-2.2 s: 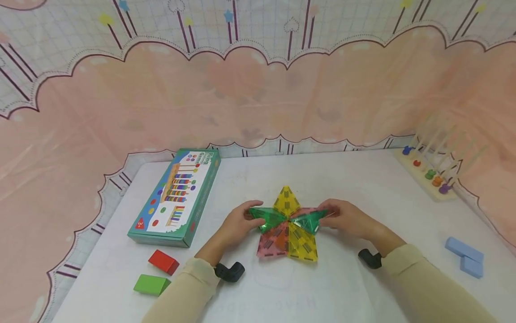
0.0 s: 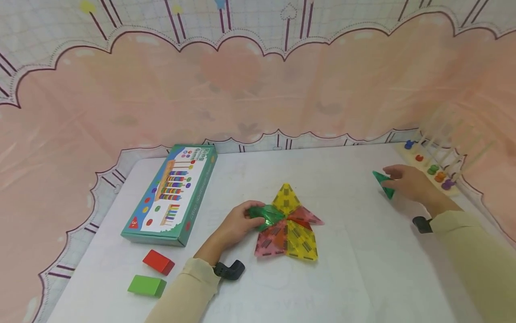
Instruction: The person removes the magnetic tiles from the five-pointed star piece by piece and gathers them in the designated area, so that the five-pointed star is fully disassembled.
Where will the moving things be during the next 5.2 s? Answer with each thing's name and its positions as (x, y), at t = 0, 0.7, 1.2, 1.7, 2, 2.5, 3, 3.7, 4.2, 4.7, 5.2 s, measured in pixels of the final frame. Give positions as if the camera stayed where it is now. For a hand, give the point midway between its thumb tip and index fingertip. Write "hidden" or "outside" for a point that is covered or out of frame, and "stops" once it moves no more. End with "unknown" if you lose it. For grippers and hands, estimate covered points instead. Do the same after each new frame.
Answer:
pink triangular tile: (306, 215) (302, 213) (303, 212) (304, 215) (309, 210) (346, 198) (356, 194) (363, 185) stops
right hand: (373, 177) (294, 212) (294, 213) (297, 212) (302, 208) (339, 191) (359, 194) (357, 186) (342, 181) (282, 197) (286, 195)

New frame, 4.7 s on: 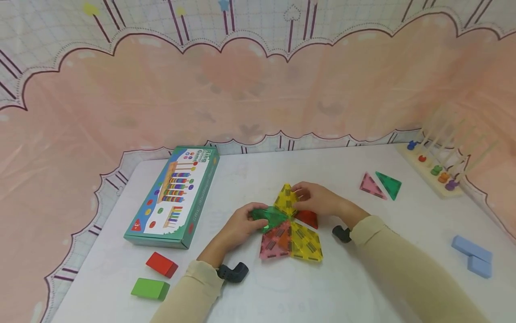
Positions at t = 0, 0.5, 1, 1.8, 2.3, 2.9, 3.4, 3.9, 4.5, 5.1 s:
yellow triangular tile: (291, 199) (295, 200) (303, 200) (387, 203) (418, 214) stops
yellow triangular tile: (281, 200) (281, 200) (281, 200) (281, 200) (281, 200) (281, 200) (290, 204) (288, 203) (290, 202) (293, 199)
right hand: (285, 198) (289, 196) (300, 199) (377, 196) (406, 208) (342, 193) (285, 203) (281, 204) (283, 202) (287, 197)

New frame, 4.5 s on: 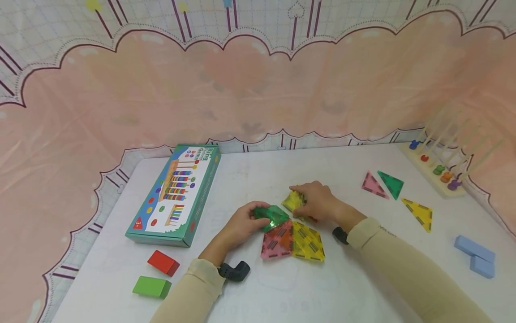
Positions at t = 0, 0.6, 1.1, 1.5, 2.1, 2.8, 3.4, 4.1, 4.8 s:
yellow triangular tile: (293, 201) (297, 198) (298, 185) (346, 197) (398, 220) (397, 217) (399, 218) stops
right hand: (285, 201) (289, 196) (296, 185) (344, 197) (394, 221) (388, 217) (348, 216) (301, 232) (309, 236)

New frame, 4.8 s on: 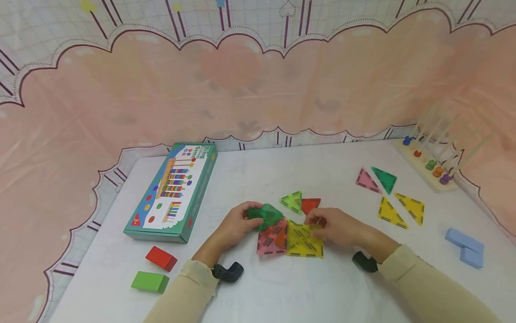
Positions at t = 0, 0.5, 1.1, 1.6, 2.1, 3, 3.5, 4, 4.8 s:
yellow triangular tile: (308, 237) (339, 220) (336, 176) (336, 170) stops
yellow triangular tile: (297, 246) (297, 246) (297, 246) (297, 246) (297, 246) (297, 245) (296, 245) (309, 257) (331, 181)
right hand: (303, 230) (332, 211) (335, 174) (336, 168) (328, 180) (299, 242) (292, 243) (306, 254) (327, 182)

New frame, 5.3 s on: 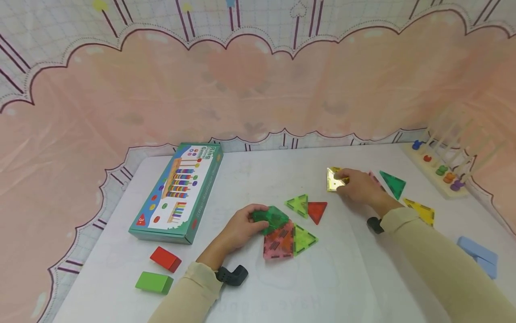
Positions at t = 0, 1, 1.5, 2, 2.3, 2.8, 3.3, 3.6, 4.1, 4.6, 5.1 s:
pink triangular tile: (284, 249) (284, 249) (284, 249) (285, 247) (290, 247) (295, 246) (297, 240) (296, 238) (299, 235) (330, 243) (370, 210)
pink triangular tile: (273, 240) (273, 240) (273, 240) (275, 240) (279, 244) (284, 245) (286, 241) (286, 240) stops
joined dark green tiles: (272, 219) (272, 218) (272, 218) (268, 220) (263, 229) (263, 240) (264, 237) stops
lime green triangular tile: (304, 239) (304, 239) (304, 239) (300, 232) (297, 225) (292, 220) (290, 216) (289, 214) (293, 216) stops
orange triangular tile: (287, 242) (287, 242) (287, 242) (285, 239) (285, 237) (286, 235) (286, 232) (286, 232) (290, 231) stops
left hand: (264, 216) (264, 216) (264, 216) (259, 217) (253, 227) (254, 235) (260, 230) stops
right hand: (330, 182) (330, 175) (306, 221) (297, 248) (294, 241) (288, 234) (289, 232) (289, 229) (295, 230) (322, 235) (363, 205)

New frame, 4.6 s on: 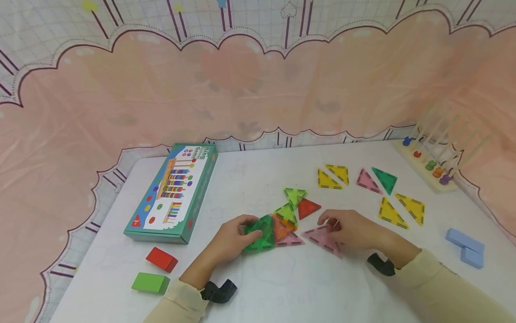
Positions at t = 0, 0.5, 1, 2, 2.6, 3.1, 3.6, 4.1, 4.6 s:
pink triangular tile: (323, 239) (362, 206) (361, 201) (362, 198) (362, 198) (362, 198) (362, 198) (362, 198) hidden
pink triangular tile: (285, 235) (285, 235) (285, 235) (282, 233) (287, 242) (293, 249) (340, 219) (347, 208) (346, 207)
right hand: (316, 231) (355, 202) (351, 193) (280, 237) (285, 246) (291, 250) (334, 223) (343, 212) (330, 207)

